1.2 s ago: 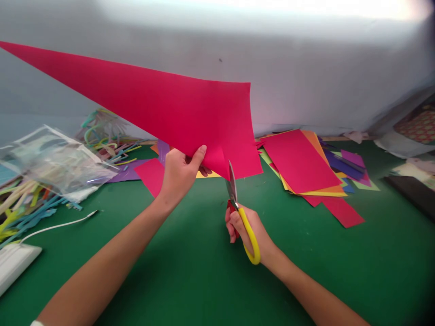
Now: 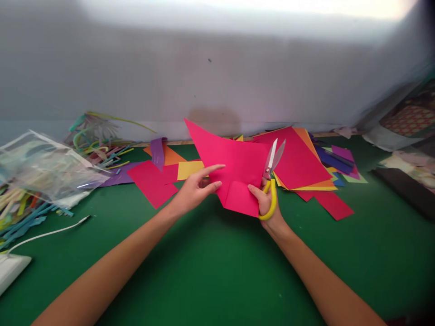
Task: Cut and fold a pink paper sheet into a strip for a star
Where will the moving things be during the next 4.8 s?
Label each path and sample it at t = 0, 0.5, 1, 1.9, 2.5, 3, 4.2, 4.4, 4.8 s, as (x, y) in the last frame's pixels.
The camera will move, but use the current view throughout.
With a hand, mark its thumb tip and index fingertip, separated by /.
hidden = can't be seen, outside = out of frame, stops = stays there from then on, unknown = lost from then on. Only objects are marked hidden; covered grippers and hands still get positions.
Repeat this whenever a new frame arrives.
pink paper sheet: (232, 168) (224, 159) (190, 127) (207, 134) (207, 133) stops
scissors with yellow and red handles: (271, 175) (273, 176) (226, 208) (229, 209) stops
left hand: (224, 184)/(225, 166) (221, 185)/(221, 164) (199, 157)/(185, 131) (220, 176)/(206, 139) stops
right hand: (248, 184)/(248, 177) (257, 177)/(255, 182) (229, 207)/(213, 225) (223, 216)/(218, 224) stops

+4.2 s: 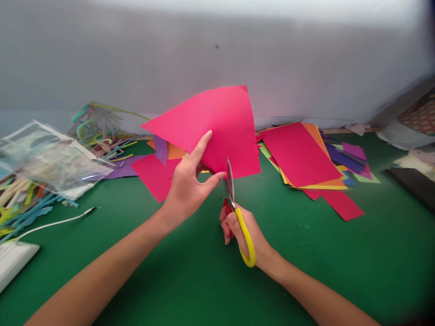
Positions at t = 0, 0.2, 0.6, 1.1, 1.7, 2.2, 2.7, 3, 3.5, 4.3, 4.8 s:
pink paper sheet: (214, 126) (214, 126) (216, 128) (216, 128) (215, 128) (215, 129) (215, 128) (215, 129) (218, 132) stops

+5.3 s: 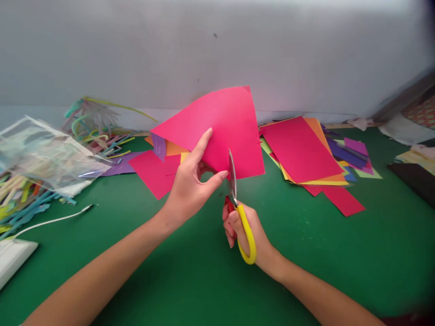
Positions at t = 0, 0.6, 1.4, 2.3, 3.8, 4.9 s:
pink paper sheet: (217, 127) (217, 126) (217, 127) (226, 139) (224, 135) (227, 141)
left hand: (233, 174)/(213, 129) (232, 174)/(213, 128) (232, 174)/(212, 129) (218, 161)/(219, 145) (233, 176)/(224, 143) (233, 180)/(224, 148)
right hand: (229, 211)/(224, 220) (228, 211)/(225, 221) (224, 212)/(226, 222) (218, 219)/(224, 225) (229, 210)/(222, 218) (232, 206)/(224, 218)

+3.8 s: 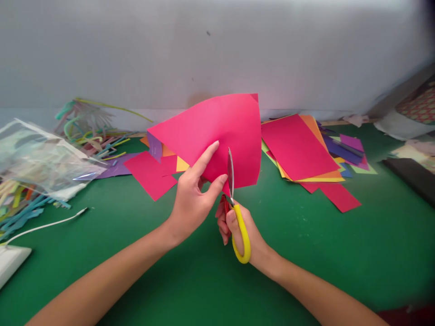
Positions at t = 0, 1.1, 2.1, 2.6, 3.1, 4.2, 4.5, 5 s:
pink paper sheet: (217, 135) (222, 140) (222, 141) (222, 141) (221, 141) (221, 141) (222, 140) (227, 145)
scissors with yellow and red handles: (233, 202) (236, 200) (236, 198) (236, 198) (236, 199) (236, 198) (237, 197) (241, 194)
left hand: (229, 176)/(218, 143) (229, 180)/(219, 147) (231, 181)/(221, 148) (231, 181)/(221, 148) (232, 181)/(221, 148) (232, 181)/(220, 148) (232, 181)/(221, 148) (234, 183)/(225, 151)
right hand: (226, 210)/(219, 218) (228, 205)/(221, 218) (227, 206)/(225, 218) (227, 206)/(224, 218) (226, 207)/(225, 220) (225, 207)/(227, 221) (229, 204)/(226, 219) (239, 195)/(225, 212)

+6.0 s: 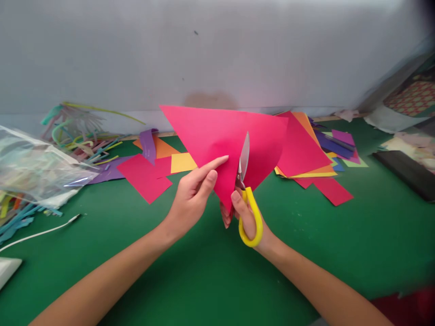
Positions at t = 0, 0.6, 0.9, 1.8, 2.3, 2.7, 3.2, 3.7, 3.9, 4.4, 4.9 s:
pink paper sheet: (226, 147) (218, 144) (206, 144) (208, 147) stops
left hand: (218, 175)/(226, 159) (219, 176)/(220, 152) (221, 179)/(214, 148) (223, 181)/(213, 150) (222, 180)/(212, 150) (221, 180)/(212, 149) (223, 182)/(215, 150) stops

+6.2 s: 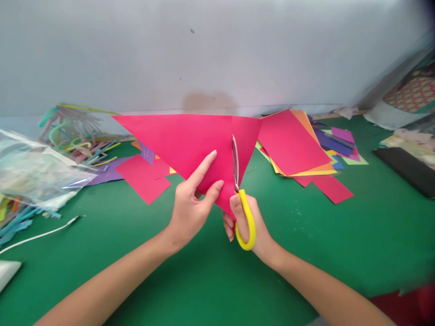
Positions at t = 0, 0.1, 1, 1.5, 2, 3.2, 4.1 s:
pink paper sheet: (205, 149) (205, 149) (195, 143) (198, 147) (223, 165) (182, 138) (210, 158)
scissors with yellow and red handles: (239, 189) (239, 189) (234, 190) (275, 164) (285, 159) (246, 176) hidden
left hand: (222, 182)/(213, 153) (222, 182)/(212, 153) (215, 176)/(204, 145) (210, 169)/(195, 132) (207, 166)/(216, 157) (193, 156)/(185, 131) (211, 172)/(204, 145)
right hand: (229, 196)/(227, 212) (229, 196)/(228, 211) (227, 195)/(225, 212) (249, 170)/(257, 178) (253, 164)/(266, 167) (259, 172)/(234, 194) unknown

